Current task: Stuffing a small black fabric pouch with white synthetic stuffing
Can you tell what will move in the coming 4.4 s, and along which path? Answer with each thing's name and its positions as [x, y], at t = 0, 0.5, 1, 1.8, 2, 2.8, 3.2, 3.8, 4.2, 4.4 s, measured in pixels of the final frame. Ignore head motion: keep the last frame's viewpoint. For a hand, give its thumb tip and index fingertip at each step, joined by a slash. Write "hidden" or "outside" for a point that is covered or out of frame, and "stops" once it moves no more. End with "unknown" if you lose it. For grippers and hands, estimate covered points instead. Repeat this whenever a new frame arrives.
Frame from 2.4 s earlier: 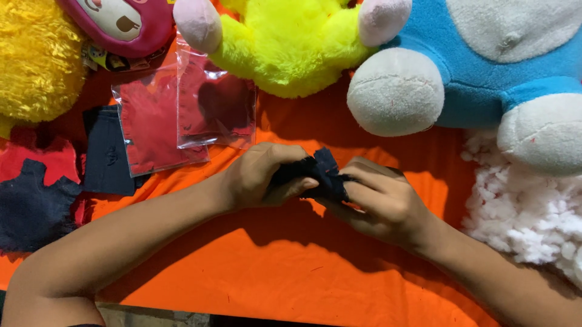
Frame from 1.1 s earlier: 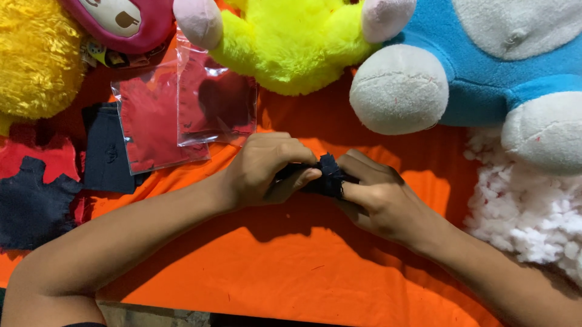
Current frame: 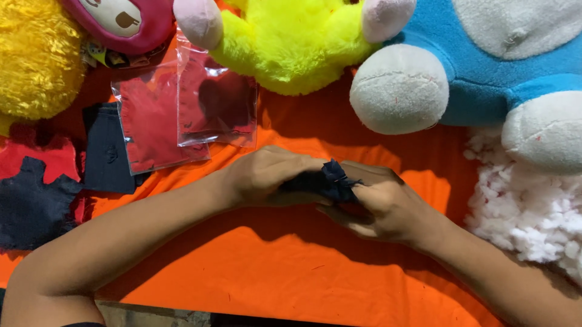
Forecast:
small black fabric pouch: [323, 183] [323, 185] [318, 177] [322, 181] [321, 179] [318, 172] [323, 165] [324, 170] [314, 169] [305, 166]
left hand: [314, 189]/[326, 163] [314, 191]/[329, 167] [321, 192]/[322, 167] [318, 194]/[329, 168] [320, 192]/[325, 165] [323, 193]/[325, 150] [324, 180]/[316, 139] [323, 182]/[309, 158] [312, 182]/[313, 132] [327, 166]/[328, 138]
right hand: [321, 216]/[344, 194] [330, 205]/[358, 208] [324, 195]/[344, 189] [332, 178]/[347, 202] [333, 180]/[352, 199] [333, 181]/[347, 195] [341, 168]/[349, 185] [336, 175]/[350, 170] [352, 183]/[380, 154] [355, 188]/[366, 160]

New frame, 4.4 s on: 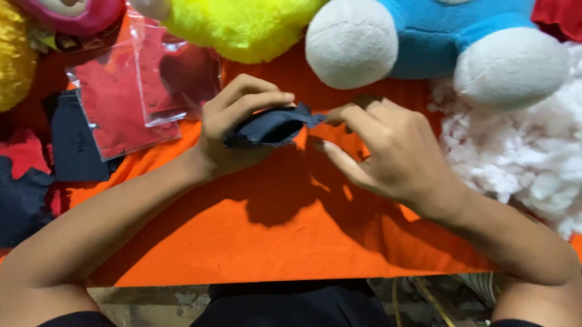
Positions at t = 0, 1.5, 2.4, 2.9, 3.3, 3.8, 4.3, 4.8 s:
small black fabric pouch: [271, 127] [293, 161] [275, 142] [284, 167] [285, 147] [284, 156] [287, 174] [295, 146]
small white stuffing tuft: hidden hidden hidden [317, 141] [312, 146] [305, 154] hidden hidden
small white stuffing tuft: hidden hidden hidden hidden hidden hidden [305, 141] [289, 114]
left hand: [293, 125]/[290, 96] [303, 136]/[304, 132] [277, 135]/[291, 115] [285, 148]/[297, 127] [272, 133]/[289, 120] [287, 140]/[294, 133] [281, 157]/[306, 141] [290, 143]/[301, 122]
right hand: [325, 146]/[332, 117] [329, 125]/[321, 113] [338, 116]/[343, 114] [324, 155]/[324, 143] [335, 157]/[321, 143] [326, 167]/[311, 154] [329, 177]/[311, 164] [325, 161]/[308, 145]

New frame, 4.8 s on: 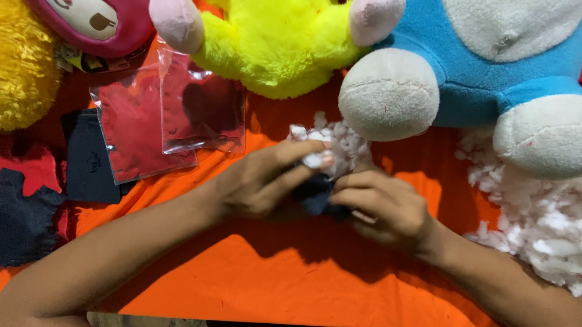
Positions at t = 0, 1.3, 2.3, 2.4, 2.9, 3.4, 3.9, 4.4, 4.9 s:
small black fabric pouch: [316, 195] [323, 185] [340, 205] [347, 204] [350, 215] [340, 193] [333, 191] [334, 190] [332, 197]
small white stuffing tuft: [313, 161] [299, 156] [322, 187] [319, 186] [328, 223] [308, 176] [300, 179] [297, 177] [300, 182]
small white stuffing tuft: hidden hidden hidden hidden hidden [374, 197] [350, 193] hidden hidden
left hand: [312, 192]/[324, 170] [308, 184]/[323, 155] [316, 194]/[346, 171] [313, 196]/[340, 175] [305, 230]/[340, 222] [295, 194]/[323, 177] [295, 200]/[313, 179] [295, 198]/[312, 179] [283, 214]/[319, 183]
right hand: [347, 215]/[330, 194] [336, 202]/[341, 199] [355, 190]/[357, 178] [382, 166]/[382, 156] [357, 236]/[345, 183] [375, 193]/[368, 184] [356, 192]/[359, 186] [338, 222]/[351, 195] [359, 219]/[342, 204]

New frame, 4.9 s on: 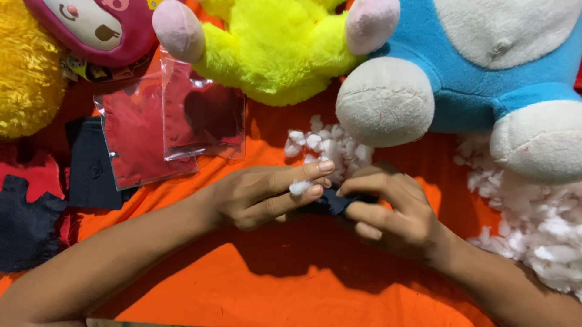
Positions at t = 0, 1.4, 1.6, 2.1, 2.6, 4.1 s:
small white stuffing tuft: [299, 188] [298, 175] [299, 169] [296, 187] [299, 181] [305, 174]
left hand: [283, 219]/[318, 189] [286, 214]/[320, 175] [288, 210]/[322, 171] [289, 215]/[320, 186] [287, 211]/[320, 181] [295, 203]/[329, 174]
right hand: [358, 224]/[342, 210] [351, 212]/[338, 211] [347, 207]/[322, 200] [354, 215]/[346, 210] [351, 207]/[349, 210] [338, 206]/[327, 206]

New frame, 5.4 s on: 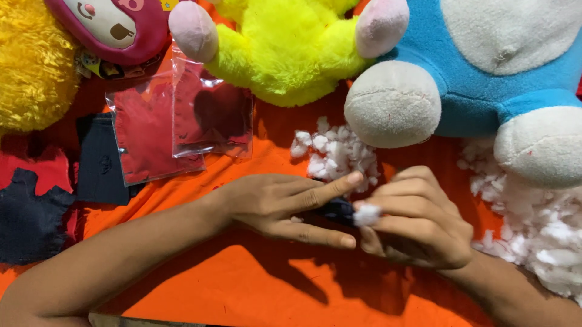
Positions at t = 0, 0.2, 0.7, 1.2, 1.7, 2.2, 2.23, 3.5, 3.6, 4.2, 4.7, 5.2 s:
small black fabric pouch: [335, 211] [343, 210] [330, 189] [331, 193] [334, 198] [332, 201] [332, 202] [309, 183] [311, 183] [327, 184] [315, 198] [318, 193]
small white stuffing tuft: [366, 215] [396, 209] [355, 196] hidden hidden hidden hidden hidden hidden hidden hidden hidden
small white stuffing tuft: hidden hidden hidden hidden hidden hidden hidden hidden hidden [344, 199] [331, 201] [326, 200]
left hand: [325, 227]/[350, 243] [315, 219]/[345, 224] [299, 188]/[321, 170] [301, 204]/[317, 172] [300, 217]/[328, 179] [302, 213]/[331, 182] [302, 211]/[331, 184] [301, 187]/[292, 166] [300, 191]/[295, 166] [288, 190]/[315, 177] [292, 199]/[317, 190] [291, 203]/[311, 196]
right hand: [357, 227]/[369, 217] [390, 216]/[407, 206] [363, 203]/[379, 200] [341, 222]/[359, 202] [351, 212]/[348, 204] [347, 200]/[349, 207] [348, 199]/[348, 208] [382, 155]/[402, 153] [378, 158]/[388, 164] [354, 215]/[355, 202] [340, 204]/[329, 194] [344, 218]/[341, 201]

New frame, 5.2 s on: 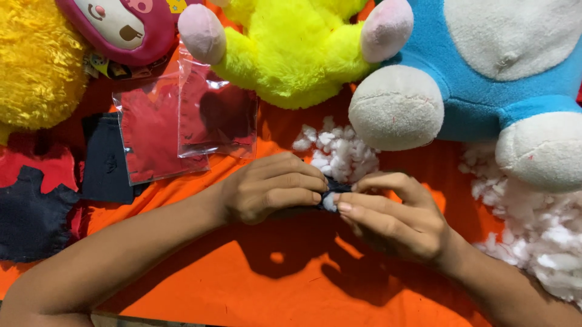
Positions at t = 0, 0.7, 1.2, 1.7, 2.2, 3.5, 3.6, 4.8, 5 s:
small black fabric pouch: [323, 194] [322, 199] [316, 200] [324, 192] [327, 192] [332, 201] [332, 201] [326, 207] [328, 208]
left hand: [297, 204]/[316, 197] [301, 208]/[321, 196] [306, 189]/[329, 185] [324, 206]/[328, 178] [325, 203]/[329, 177] [316, 192]/[334, 182] [315, 197]/[330, 181] [318, 199]/[330, 192] [317, 200]/[327, 191]
right hand: [348, 219]/[345, 203] [351, 209]/[329, 191] [364, 225]/[336, 192] [357, 217]/[340, 195] [348, 208]/[338, 193] [354, 215]/[358, 215] [345, 210]/[352, 216] [349, 218]/[352, 220] [345, 218]/[346, 216]

